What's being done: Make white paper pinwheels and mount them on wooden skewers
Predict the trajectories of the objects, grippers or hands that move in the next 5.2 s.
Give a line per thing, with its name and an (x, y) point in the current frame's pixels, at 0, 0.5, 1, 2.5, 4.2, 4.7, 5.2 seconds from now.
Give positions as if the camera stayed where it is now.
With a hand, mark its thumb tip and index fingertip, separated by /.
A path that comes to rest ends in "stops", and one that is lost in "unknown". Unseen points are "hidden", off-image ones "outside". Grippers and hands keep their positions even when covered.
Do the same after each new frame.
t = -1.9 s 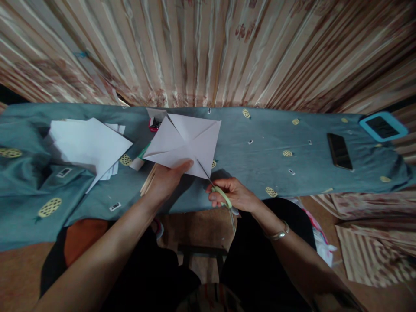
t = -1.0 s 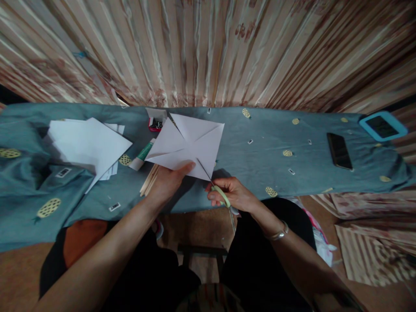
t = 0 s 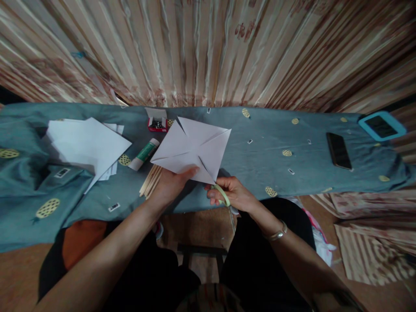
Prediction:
white paper square with diagonal cuts: (194, 148) (195, 149) (194, 149) (193, 148) (208, 159) stops
green-handled scissors: (217, 186) (217, 186) (217, 186) (238, 185) (270, 153) (271, 156) (271, 156)
left hand: (199, 166)/(190, 151) (199, 167)/(192, 153) (199, 167)/(192, 154) (204, 163)/(195, 143) unknown
right hand: (204, 198)/(210, 197) (205, 197)/(207, 197) (205, 197)/(209, 198) (232, 197)/(234, 190) (252, 162)/(254, 155) (227, 161)/(222, 150) (220, 165)/(214, 157)

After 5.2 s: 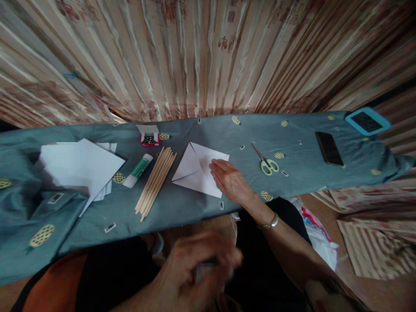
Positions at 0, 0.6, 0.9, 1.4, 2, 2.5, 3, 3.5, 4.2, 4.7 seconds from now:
left hand: (223, 277)/(235, 253) (195, 199)/(191, 180) (195, 199)/(190, 179) (194, 199)/(191, 179) (195, 199)/(190, 180) (195, 200)/(191, 180) (195, 200)/(191, 180) (195, 199)/(191, 179) (192, 209)/(186, 185) (190, 208)/(185, 186)
right hand: (215, 174)/(208, 166) (216, 172)/(210, 166) (223, 165)/(220, 158) (209, 158)/(201, 151) (198, 155)/(191, 151) (197, 150)/(189, 147) (198, 152)/(192, 143) (216, 203)/(212, 187) (217, 205)/(212, 192) (216, 205)/(213, 192)

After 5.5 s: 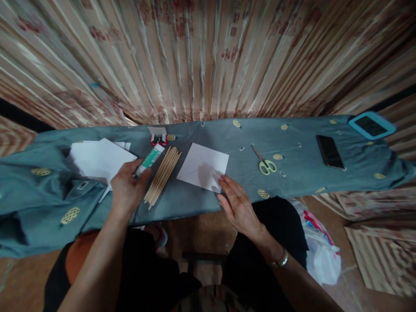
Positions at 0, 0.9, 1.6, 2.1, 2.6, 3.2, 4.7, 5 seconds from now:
green and white glue stick: (151, 158) (217, 155) (225, 154) (217, 156) (218, 156) (214, 155) stops
white glue stick cap: (140, 170) (162, 163) (149, 167) stops
left hand: (149, 169)/(147, 161) (170, 164)/(168, 161) (158, 162)/(159, 150) (208, 191)/(210, 175) stops
right hand: (220, 197)/(216, 181) (216, 154)/(213, 155) (221, 151)/(221, 155) (210, 158)/(214, 160) (210, 158)/(213, 158) (205, 160)/(210, 160) (206, 164)/(210, 163) (207, 164)/(210, 162)

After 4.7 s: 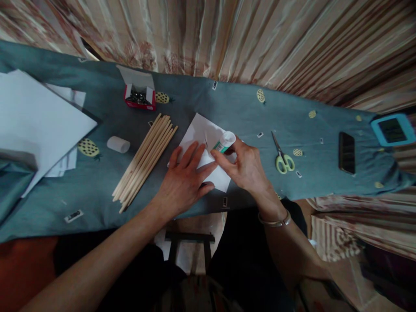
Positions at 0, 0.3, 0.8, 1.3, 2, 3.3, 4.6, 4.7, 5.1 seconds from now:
green and white glue stick: (223, 144) (224, 143) (226, 142) (228, 143) (228, 156) (244, 140) (232, 160) (233, 160) (224, 163)
white glue stick cap: (118, 145) (118, 145) (118, 145) (118, 145) (118, 145) (118, 145) (191, 169) stops
left hand: (211, 185)/(216, 163) (210, 184)/(215, 164) (210, 184)/(216, 165) (210, 185)/(216, 165) (210, 185)/(217, 164) (128, 152)/(124, 126) (199, 179)/(191, 162) stops
right hand: (213, 152)/(218, 151) (215, 152)/(219, 149) (215, 148)/(221, 148) (219, 148)/(220, 146) (221, 163)/(220, 150) (246, 134)/(241, 140) (230, 160)/(220, 153) (230, 161)/(220, 153) (222, 165)/(215, 156)

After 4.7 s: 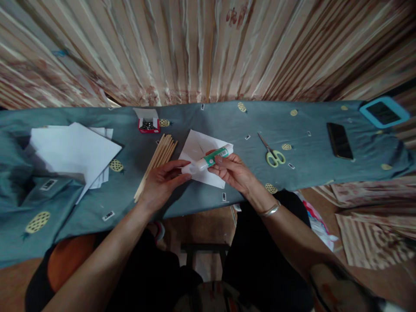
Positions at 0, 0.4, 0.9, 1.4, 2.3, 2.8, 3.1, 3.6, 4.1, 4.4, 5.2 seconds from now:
green and white glue stick: (216, 157) (210, 160) (208, 162) (201, 165) (144, 156) stops
white glue stick cap: (188, 169) (187, 170) (189, 168) (181, 171) (145, 172) (127, 173) stops
left hand: (195, 176)/(190, 165) (194, 176)/(189, 165) (194, 176)/(189, 165) (195, 176)/(189, 165) (165, 176)/(162, 167) (201, 179)/(203, 176) (202, 177)/(202, 177) (204, 179)/(210, 170) (202, 177)/(208, 173) stops
right hand: (214, 158)/(209, 155) (209, 162)/(206, 157) (205, 164)/(204, 159) (197, 170)/(194, 164) (226, 172)/(217, 169) (227, 175)/(217, 171) (222, 176)/(216, 167) (210, 167)/(211, 168) (211, 166)/(209, 164) (213, 166)/(206, 166) (212, 167)/(205, 165)

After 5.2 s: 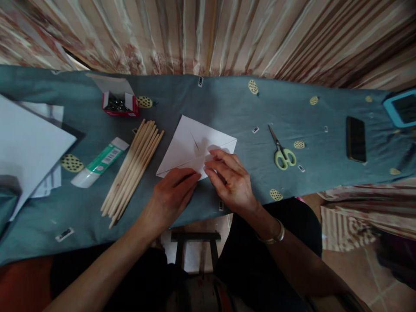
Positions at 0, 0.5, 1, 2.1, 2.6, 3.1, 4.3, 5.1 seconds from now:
white paper square with diagonal cuts: (200, 153) (200, 152) (200, 153) (200, 152) (200, 153) (200, 153) (202, 153) (203, 161)
left hand: (195, 184)/(203, 178) (195, 183)/(201, 178) (194, 183)/(200, 176) (194, 183)/(201, 178) (194, 183)/(202, 177) (195, 183)/(201, 178) (194, 184)/(202, 177) (203, 193)/(205, 183)
right hand: (209, 170)/(200, 166) (208, 169)/(197, 165) (207, 169)/(201, 165) (207, 170)/(200, 162) (206, 171)/(195, 159) (202, 172)/(195, 161) (229, 140)/(227, 128) (235, 169)/(234, 157)

